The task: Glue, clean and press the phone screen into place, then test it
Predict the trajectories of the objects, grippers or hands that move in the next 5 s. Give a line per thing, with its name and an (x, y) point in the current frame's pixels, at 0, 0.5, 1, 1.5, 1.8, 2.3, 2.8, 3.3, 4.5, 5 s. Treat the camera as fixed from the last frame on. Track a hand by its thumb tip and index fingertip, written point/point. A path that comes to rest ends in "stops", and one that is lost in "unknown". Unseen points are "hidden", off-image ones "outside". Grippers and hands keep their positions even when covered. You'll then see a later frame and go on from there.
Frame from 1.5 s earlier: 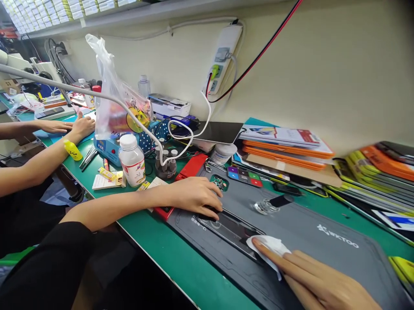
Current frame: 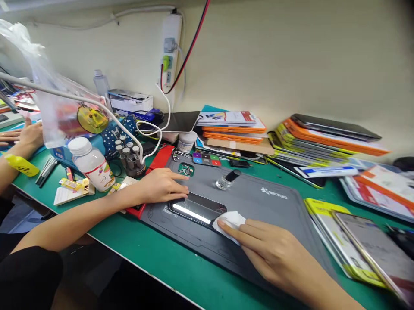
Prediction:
white cleaning wipe: (230, 224) (232, 223) (224, 216) (236, 217) (238, 221) (227, 217) (219, 218) (218, 223) (233, 216) (232, 224)
left hand: (186, 196)/(188, 196) (187, 184)/(186, 183) (186, 184)/(186, 182) (185, 178)/(187, 175) (186, 179)/(187, 176) (187, 181)/(188, 178) (186, 183)/(186, 182) (182, 183)/(178, 186) (177, 180)/(176, 183) (179, 183)/(174, 187)
right hand: (244, 232)/(218, 223) (245, 233)/(220, 225) (236, 232)/(209, 219) (248, 231)/(222, 222) (251, 230)/(227, 227) (234, 237)/(214, 221) (234, 237)/(211, 217) (233, 244)/(208, 221) (242, 235)/(223, 215) (243, 243)/(218, 218)

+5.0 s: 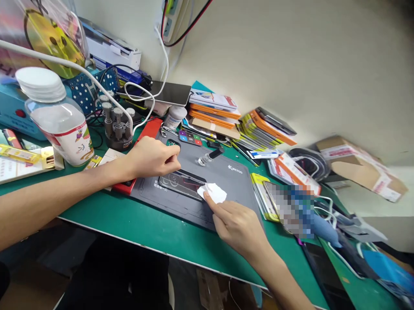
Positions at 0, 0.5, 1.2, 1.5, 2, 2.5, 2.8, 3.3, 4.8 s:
black smartphone: (184, 184) (182, 177) (185, 175) (186, 177) (187, 180) (184, 178) (192, 176) stops
white cleaning wipe: (213, 193) (206, 185) (209, 187) (213, 193) (212, 186) (220, 180) stops
left hand: (171, 158)/(164, 162) (172, 153)/(163, 156) (175, 161)/(167, 154) (178, 155)/(165, 156) (180, 157)/(168, 156) (180, 160)/(169, 156) (180, 162)/(175, 162) (179, 162)/(175, 162) (183, 160)/(172, 162)
right hand: (218, 207)/(200, 189) (209, 204)/(197, 187) (213, 179)/(209, 183) (212, 182)/(211, 189) (205, 178)/(202, 168) (226, 168)/(215, 167) (214, 184)/(208, 180) (212, 193)/(207, 180) (213, 193)/(205, 180)

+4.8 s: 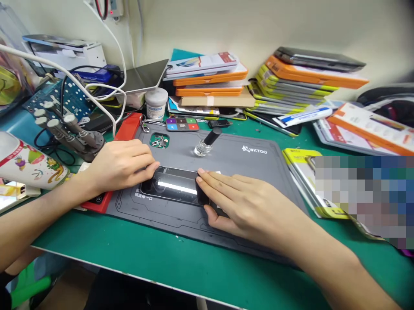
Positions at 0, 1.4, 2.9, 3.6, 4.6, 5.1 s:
black smartphone: (175, 185) (170, 194) (172, 192) (174, 191) stops
left hand: (157, 167)/(150, 169) (151, 167)/(138, 176) (160, 173)/(162, 169) (157, 204)/(167, 180) (159, 203)/(159, 180) (158, 200)/(158, 179)

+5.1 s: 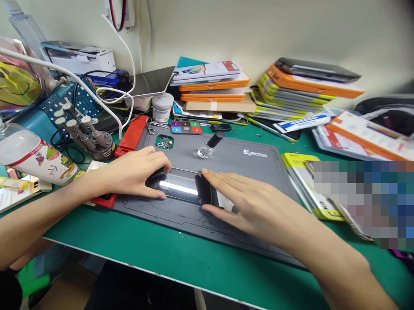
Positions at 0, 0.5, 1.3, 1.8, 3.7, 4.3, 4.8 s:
black smartphone: (179, 185) (179, 187) (180, 189) (180, 187) (180, 194) (179, 185) (180, 187)
left hand: (163, 196)/(163, 176) (162, 199)/(162, 177) (164, 199)/(183, 159) (165, 199)/(182, 162) (163, 203)/(176, 167) (151, 199)/(171, 162) (152, 198)/(167, 161)

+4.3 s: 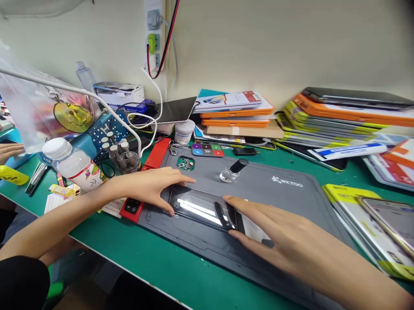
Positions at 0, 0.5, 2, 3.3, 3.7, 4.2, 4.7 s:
left hand: (175, 218)/(195, 183) (176, 216)/(191, 181) (178, 211)/(195, 181) (176, 209)/(193, 174) (178, 209)/(190, 179) stops
right hand: (238, 228)/(225, 201) (239, 228)/(225, 202) (248, 232)/(229, 198) (242, 226)/(230, 196) (241, 226)/(233, 200) (242, 224)/(233, 203) (245, 224)/(237, 204)

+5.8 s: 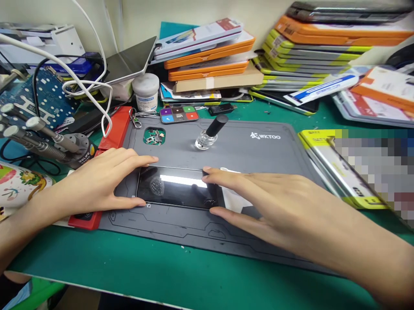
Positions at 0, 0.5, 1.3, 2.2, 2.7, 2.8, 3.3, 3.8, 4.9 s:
left hand: (143, 201)/(155, 161) (144, 201)/(156, 159) (143, 200)/(157, 157) (143, 201)/(153, 168) (144, 201)/(154, 173) (144, 201)/(156, 173) (145, 202)/(160, 172) (147, 201)/(163, 171) (149, 196)/(158, 165)
right hand: (222, 202)/(205, 184) (222, 203)/(206, 186) (219, 203)/(208, 184) (217, 202)/(208, 179) (212, 203)/(205, 184) (212, 201)/(204, 185) (211, 200)/(203, 184) (230, 169)/(209, 174) (217, 175)/(203, 179)

